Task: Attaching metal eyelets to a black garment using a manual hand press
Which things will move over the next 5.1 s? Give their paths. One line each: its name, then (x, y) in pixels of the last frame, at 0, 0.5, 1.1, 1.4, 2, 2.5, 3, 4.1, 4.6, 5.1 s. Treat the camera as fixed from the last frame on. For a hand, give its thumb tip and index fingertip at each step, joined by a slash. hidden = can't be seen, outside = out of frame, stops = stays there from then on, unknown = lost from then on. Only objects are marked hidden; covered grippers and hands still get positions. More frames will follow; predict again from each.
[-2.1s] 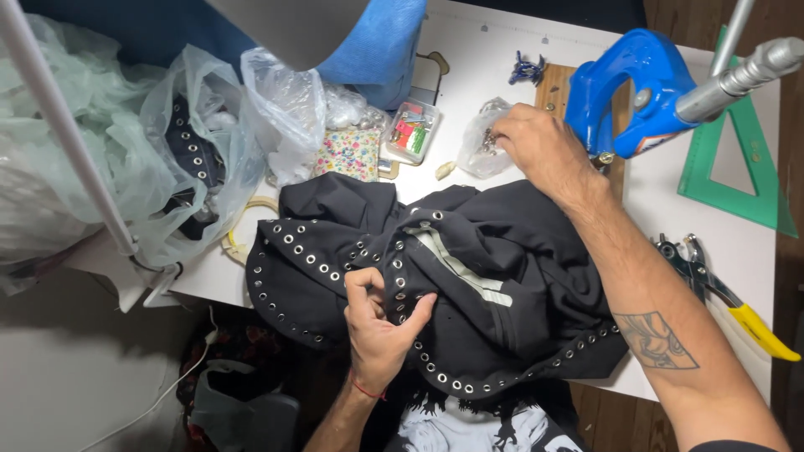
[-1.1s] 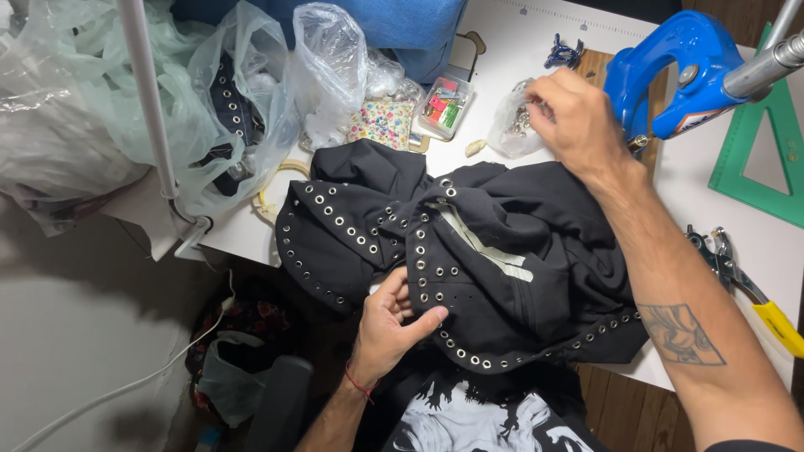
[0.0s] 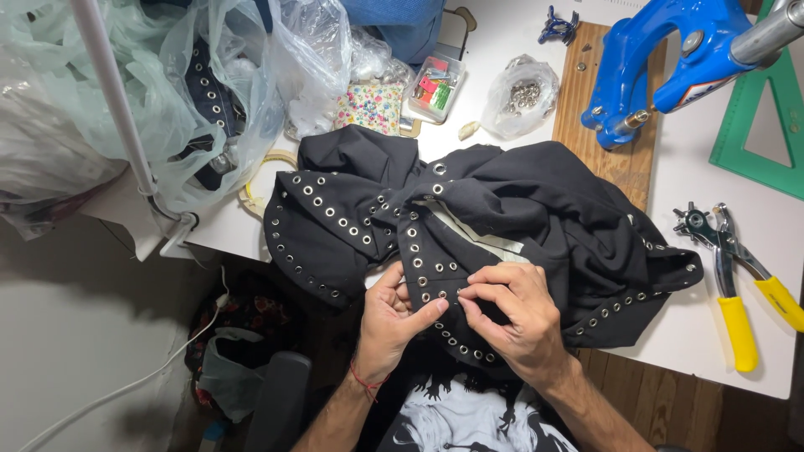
black garment with eyelets: (467, 241) (470, 237) (494, 233) (527, 221) (528, 240) (529, 239) (517, 224) (492, 228) (517, 232) (533, 228)
left hand: (446, 304)/(434, 271) (424, 319)/(447, 278) (546, 312)/(565, 276) (554, 269)/(576, 252) (563, 238)/(565, 211) (589, 235)/(560, 209) (496, 273)/(473, 295) (495, 301)/(480, 291) (536, 78)/(520, 84) (676, 321)/(652, 238)
right hand: (462, 296)/(465, 294) (444, 335)/(468, 282) (537, 314)/(522, 270) (555, 276)/(532, 264) (617, 250)/(591, 239) (612, 252)/(605, 259) (521, 338)/(520, 327) (491, 339)/(495, 325) (532, 335)/(539, 322) (612, 278)/(604, 262)

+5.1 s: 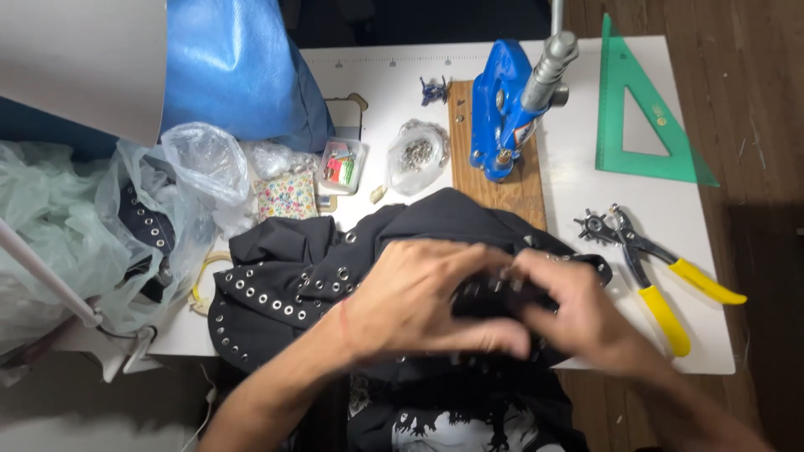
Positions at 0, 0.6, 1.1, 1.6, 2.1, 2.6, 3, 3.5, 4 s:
black garment with eyelets: (421, 282) (439, 264) (438, 261) (434, 260) (435, 266) (437, 272) (404, 265) (414, 276) (425, 266)
left hand: (520, 352)/(507, 275) (501, 164)/(501, 142) (499, 159)/(501, 137) (489, 148)/(485, 142) (512, 173)/(502, 133) (509, 178)/(501, 133) (508, 218)/(483, 177) (448, 209)/(426, 185) (375, 203)/(365, 194)
right hand: (513, 308)/(506, 294) (525, 154)/(517, 150) (516, 147)/(525, 141) (527, 150)/(517, 135) (516, 162)/(530, 118) (532, 219)/(541, 209) (428, 143)/(430, 155) (412, 154)/(420, 153) (403, 152)/(410, 158)

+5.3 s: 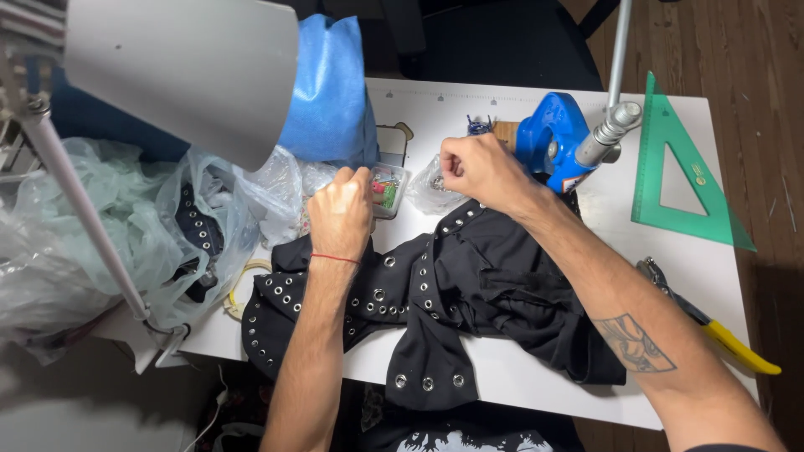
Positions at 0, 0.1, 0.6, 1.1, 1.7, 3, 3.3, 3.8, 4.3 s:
black garment with eyelets: (452, 291) (452, 291) (452, 291) (452, 291) (457, 312) (467, 293) (470, 293) (475, 290) (469, 291)
hand press lever with blue grip: (621, 35) (621, 35) (621, 35) (621, 35) (621, 35) (621, 35) (621, 35) (621, 35) (650, 26)
left hand: (366, 188)/(366, 184) (369, 185)/(371, 185) (548, 260)/(555, 243) (531, 280)/(530, 266) (561, 242)/(554, 216) (553, 226)/(555, 201) (554, 226)/(556, 204) (564, 231)/(568, 211) (558, 238)/(562, 209)
right hand: (443, 174)/(453, 175) (441, 176)/(449, 174) (584, 237)/(592, 228) (686, 249)/(693, 248) (590, 215)/(591, 208) (551, 198)/(559, 193) (553, 201)/(557, 196) (553, 206)/(556, 198) outside

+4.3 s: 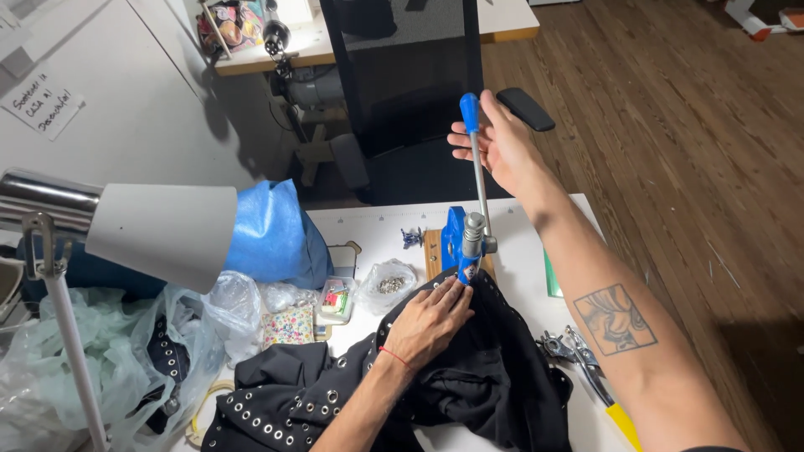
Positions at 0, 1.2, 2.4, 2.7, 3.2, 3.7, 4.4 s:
black garment with eyelets: (427, 383) (429, 364) (421, 382) (418, 388) (411, 379) (412, 390) (399, 395)
hand press lever with blue grip: (476, 157) (515, 242) (473, 161) stops
left hand: (472, 313)/(470, 288) (465, 318)/(466, 291) (468, 314)/(470, 292) (462, 312)/(459, 295) (437, 275)/(435, 275) (447, 274)/(450, 267) (457, 434)/(460, 433)
right hand: (483, 95)/(465, 106) (550, 226)/(522, 264) (484, 183)/(485, 158) (528, 230)/(522, 216) (567, 299)/(561, 289) (466, 274)/(471, 261) (493, 344)/(482, 352)

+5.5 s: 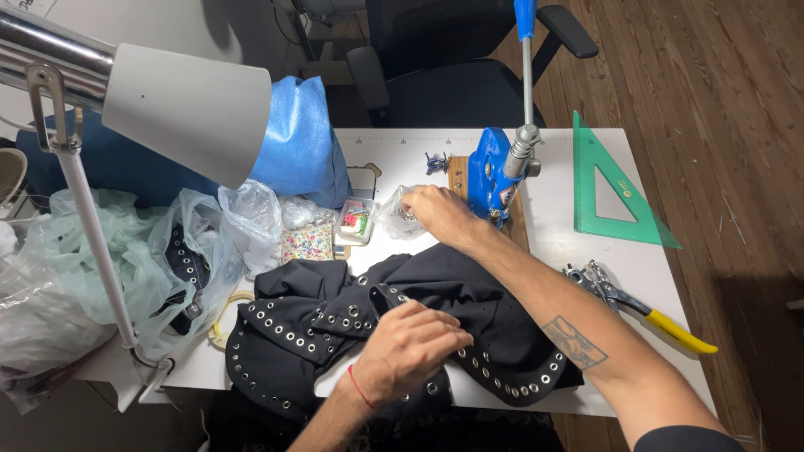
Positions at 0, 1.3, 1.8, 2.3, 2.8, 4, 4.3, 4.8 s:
black garment with eyelets: (408, 320) (417, 333) (423, 326) (435, 329) (428, 334) (434, 298) stops
left hand: (459, 338)/(469, 341) (447, 351)/(428, 345) (449, 344)/(418, 328) (478, 336)/(470, 309) (512, 325)/(495, 302) (489, 208)/(477, 205) (486, 194)/(475, 194) (485, 206)/(474, 194)
right hand: (425, 207)/(407, 208) (466, 344)/(476, 336) (473, 347)/(465, 336) (470, 375)/(486, 310) (511, 325)/(520, 278) (505, 217)/(516, 178) (496, 212)/(508, 175) (495, 207)/(508, 175)

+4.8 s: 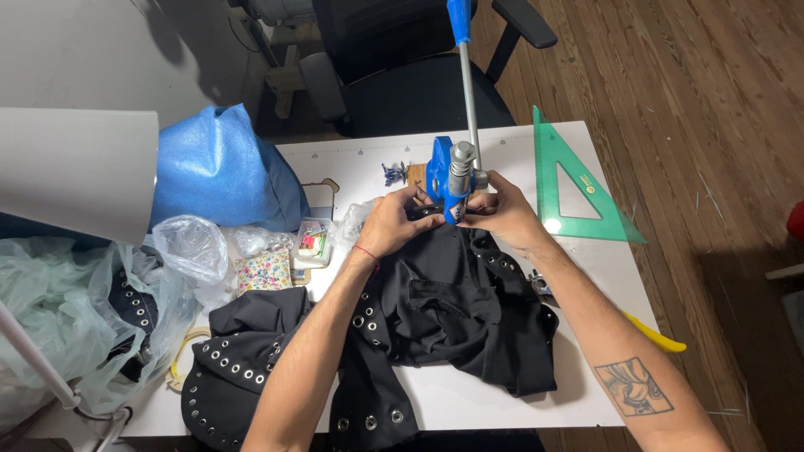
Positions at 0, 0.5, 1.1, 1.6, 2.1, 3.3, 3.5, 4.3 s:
left hand: (443, 220)/(432, 207) (439, 225)/(440, 219) (454, 232)/(448, 226) (453, 233)/(447, 226) (455, 234)/(448, 222) (455, 239)/(448, 230) stops
right hand: (454, 220)/(465, 184) (474, 234)/(468, 203) (494, 193)/(493, 177) (524, 232)/(514, 221) (589, 249)/(579, 240) (611, 239)/(606, 232) (517, 227)/(522, 213) (459, 229)/(466, 220)

